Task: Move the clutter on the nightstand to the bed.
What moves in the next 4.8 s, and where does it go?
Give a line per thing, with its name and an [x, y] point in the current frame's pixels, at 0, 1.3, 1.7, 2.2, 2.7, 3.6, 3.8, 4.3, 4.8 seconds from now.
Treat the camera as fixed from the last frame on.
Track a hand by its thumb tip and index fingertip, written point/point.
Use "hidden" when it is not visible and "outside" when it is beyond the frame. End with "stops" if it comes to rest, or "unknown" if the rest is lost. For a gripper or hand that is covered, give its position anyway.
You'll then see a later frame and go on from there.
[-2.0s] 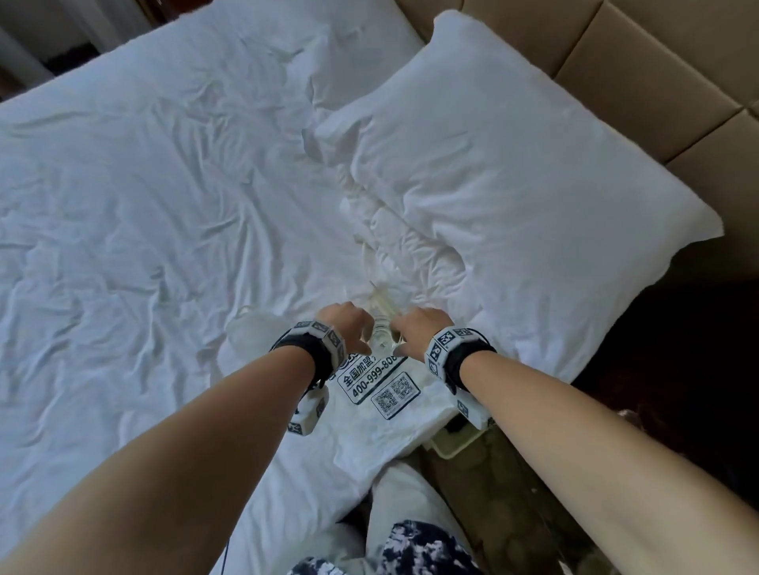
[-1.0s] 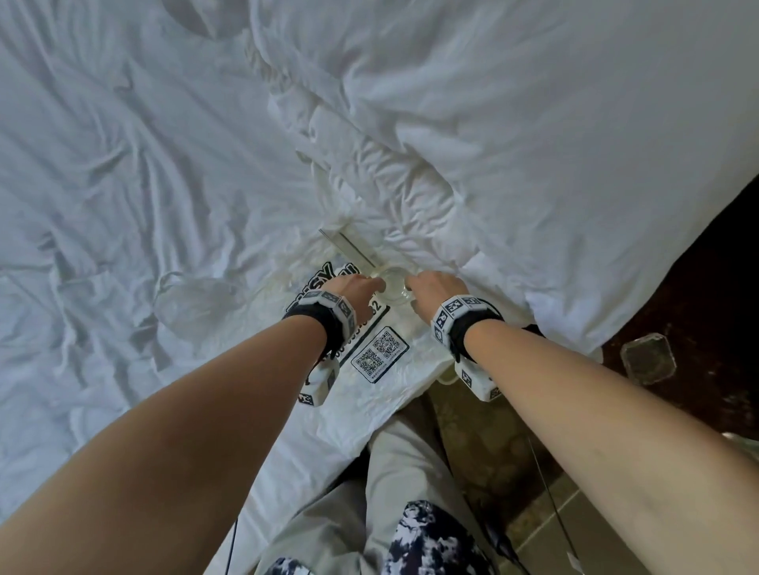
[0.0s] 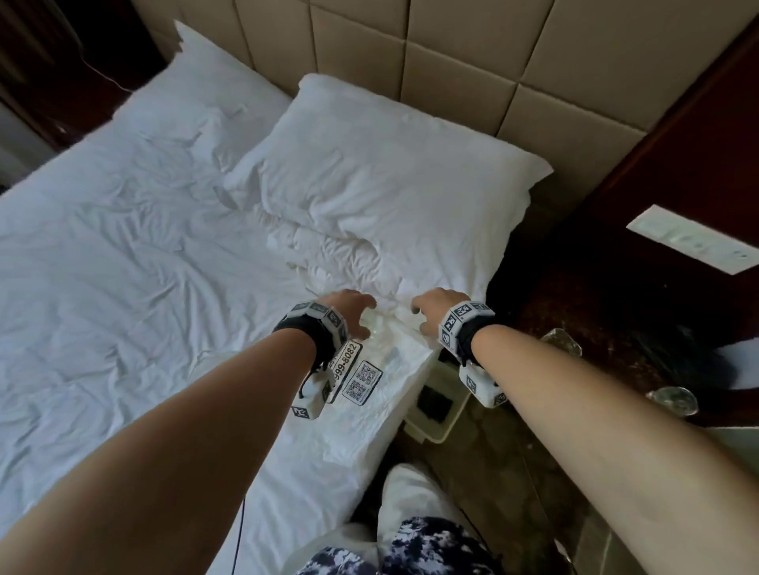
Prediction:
clear glass cup: [672, 401] [672, 401] [672, 401] [672, 401] [676, 405] outside outside [753, 381] [504, 349]
left hand: [369, 333]/[373, 302] [729, 408]/[732, 387] [720, 394]/[721, 387] [691, 385]/[698, 391] [674, 391]/[662, 389] outside outside [736, 387]/[714, 362] [492, 357]/[482, 337]
right hand: [425, 322]/[414, 308] outside outside [721, 423]/[709, 409] [703, 422]/[689, 415] outside outside outside [524, 363]/[525, 348]

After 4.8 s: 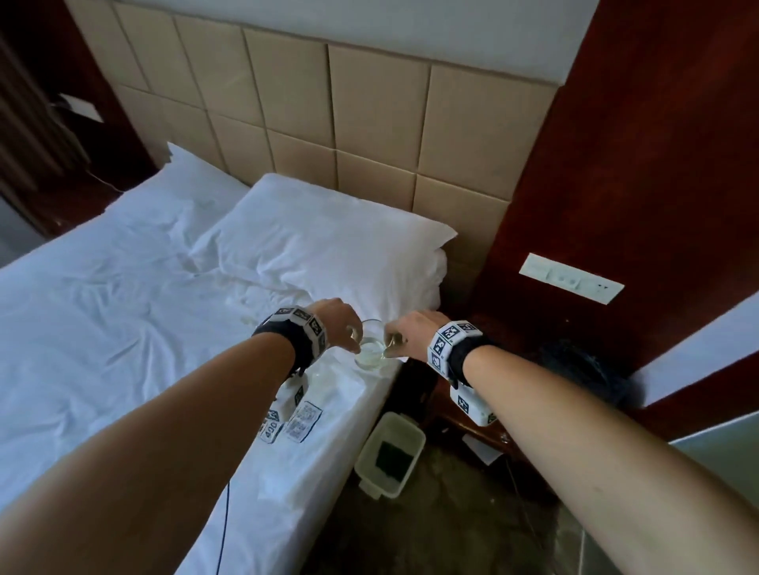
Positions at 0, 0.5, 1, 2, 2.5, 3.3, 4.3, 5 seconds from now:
clear glass cup: [371, 344] [309, 353] [320, 372] [325, 379] stops
left hand: [361, 349]/[359, 339] [297, 362]/[298, 356] [310, 377]/[309, 376] [312, 389]/[317, 375] [308, 349]/[315, 327] [481, 325]/[492, 297] [582, 340]/[597, 319] [553, 363]/[584, 340]
right hand: [385, 353]/[390, 344] [318, 358]/[325, 353] [327, 369]/[330, 366] [337, 376]/[332, 372] [344, 350]/[342, 339] [524, 337]/[521, 317] [630, 382]/[639, 366] [595, 396]/[614, 363]

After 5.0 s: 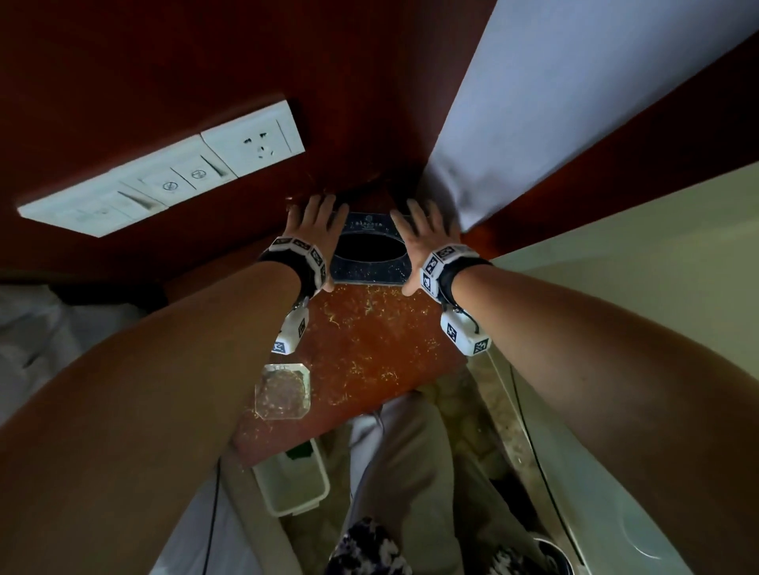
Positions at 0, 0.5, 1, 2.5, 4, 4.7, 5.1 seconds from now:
dark blue tissue box: [369, 248] [368, 250] [365, 259] outside outside outside outside
left hand: [329, 291]/[337, 205] [330, 290]/[343, 207] [319, 317]/[325, 205] unknown
right hand: [407, 294]/[397, 211] [411, 295]/[386, 213] [419, 312]/[395, 203] unknown

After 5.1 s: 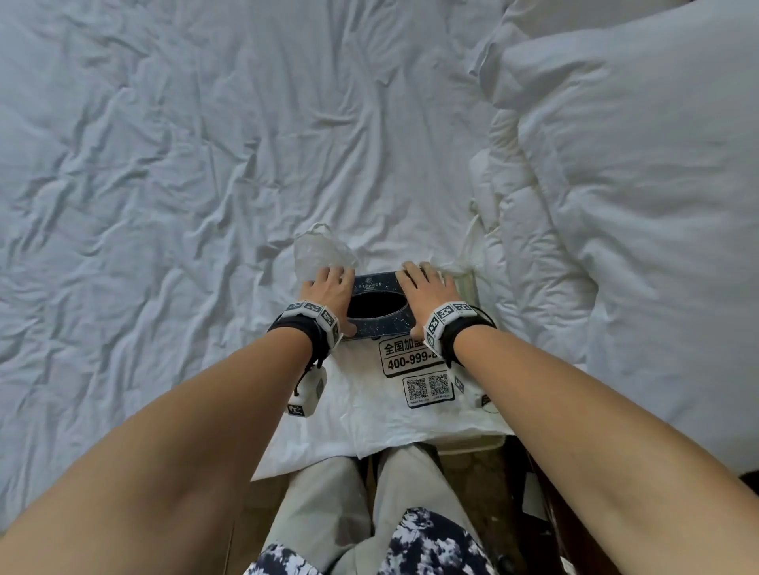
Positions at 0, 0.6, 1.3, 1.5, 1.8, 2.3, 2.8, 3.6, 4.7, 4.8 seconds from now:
dark blue tissue box: [378, 306] [395, 287] stops
square glass ashtray: [637, 544] [637, 544] [637, 544] [637, 544] [637, 544] [637, 544] [637, 544] [633, 546] outside outside
left hand: [354, 331]/[349, 271] [372, 380]/[378, 306] outside outside outside outside [640, 551]/[696, 552] [611, 536]/[654, 537] outside outside
right hand: [414, 337]/[401, 269] [436, 405]/[454, 337] outside outside outside outside outside [617, 557]/[663, 556] outside outside

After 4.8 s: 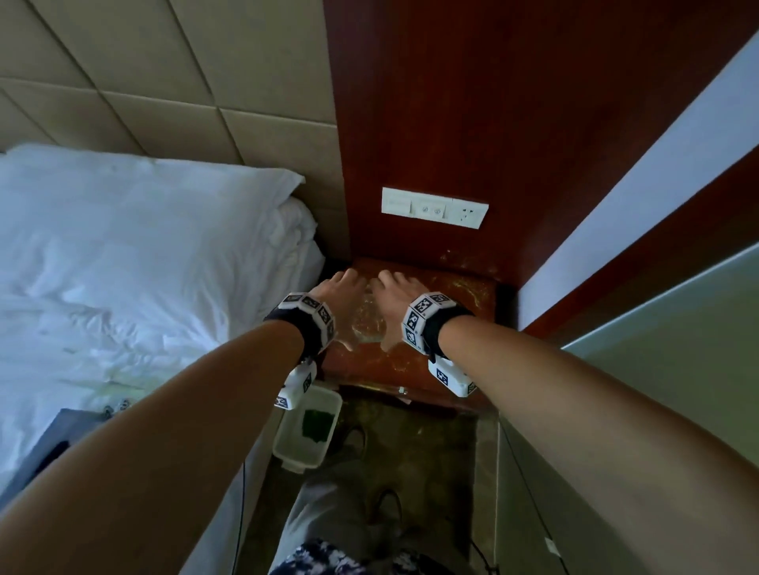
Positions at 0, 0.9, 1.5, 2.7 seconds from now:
square glass ashtray: [368, 317] [48, 484] [19, 529] [121, 489]
left hand: [359, 349]/[361, 288] [69, 528]/[20, 456] [38, 562]/outside [141, 510]/[107, 495]
right hand: [380, 351]/[376, 288] [85, 512]/[29, 445] [54, 541]/[0, 503] [152, 483]/[115, 477]

